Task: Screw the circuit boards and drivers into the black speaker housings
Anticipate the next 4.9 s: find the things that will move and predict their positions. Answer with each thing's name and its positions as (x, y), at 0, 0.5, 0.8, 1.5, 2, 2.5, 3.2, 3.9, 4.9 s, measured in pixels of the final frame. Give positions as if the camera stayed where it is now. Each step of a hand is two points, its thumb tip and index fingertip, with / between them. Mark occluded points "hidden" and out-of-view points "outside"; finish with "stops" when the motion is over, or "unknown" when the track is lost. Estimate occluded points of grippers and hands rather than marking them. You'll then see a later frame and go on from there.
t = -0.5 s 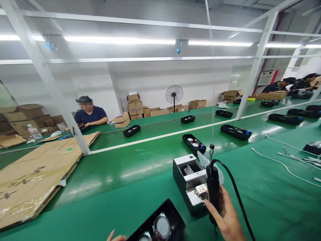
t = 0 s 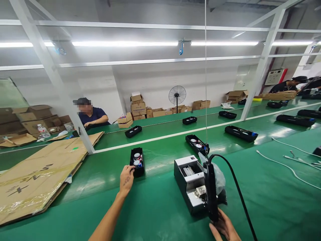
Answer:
left hand: (135, 165)/(136, 167) (148, 207)/(149, 206) (152, 217)/(155, 200) (155, 222)/(159, 206) (151, 224)/(160, 222) (154, 234)/(164, 231) (156, 238)/(163, 239) (160, 240)/outside outside

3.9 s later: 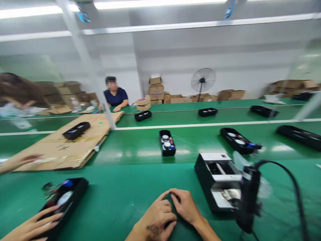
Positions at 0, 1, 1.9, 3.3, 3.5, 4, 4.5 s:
black speaker housing with two drivers: (63, 206) (75, 215) outside (179, 239) (179, 240) (178, 236) (177, 233)
left hand: (176, 221)/(178, 226) (91, 232)/(97, 217) outside/(129, 238) outside outside outside outside
right hand: (172, 193)/(167, 197) (170, 202)/(166, 197) outside/(180, 212) outside outside outside outside

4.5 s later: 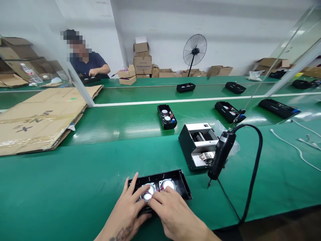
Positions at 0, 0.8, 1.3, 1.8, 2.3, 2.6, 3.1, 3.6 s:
black electric screwdriver: (221, 155) (221, 155) (221, 155) (221, 155) (221, 155) (221, 155) (221, 155) (229, 166)
black speaker housing with two drivers: (159, 191) (155, 182) (155, 180) (155, 180) (156, 180) (155, 180) (157, 190) (158, 191)
left hand: (144, 209)/(150, 200) (151, 196)/(141, 185) (151, 196)/(140, 185) (149, 194)/(141, 183) (149, 191)/(141, 181) (149, 192)/(141, 183) (147, 204)/(144, 202) (151, 207)/(145, 208)
right hand: (160, 212)/(149, 207) (154, 192)/(148, 182) (154, 193)/(149, 183) (148, 194)/(149, 182) (149, 188)/(151, 178) (149, 192)/(148, 181) (190, 175)/(191, 160) (213, 161)/(219, 156)

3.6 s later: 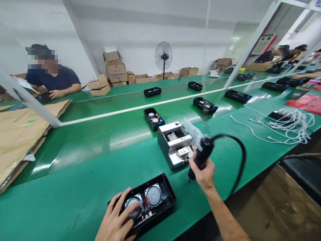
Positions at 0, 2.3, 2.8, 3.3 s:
black electric screwdriver: (201, 159) hidden (215, 142) (211, 162)
black speaker housing with two drivers: (144, 204) (153, 199) (140, 207) (140, 206)
left hand: (138, 225)/(131, 228) (152, 214)/(155, 202) (139, 225)/(134, 229) (156, 221)/(153, 209)

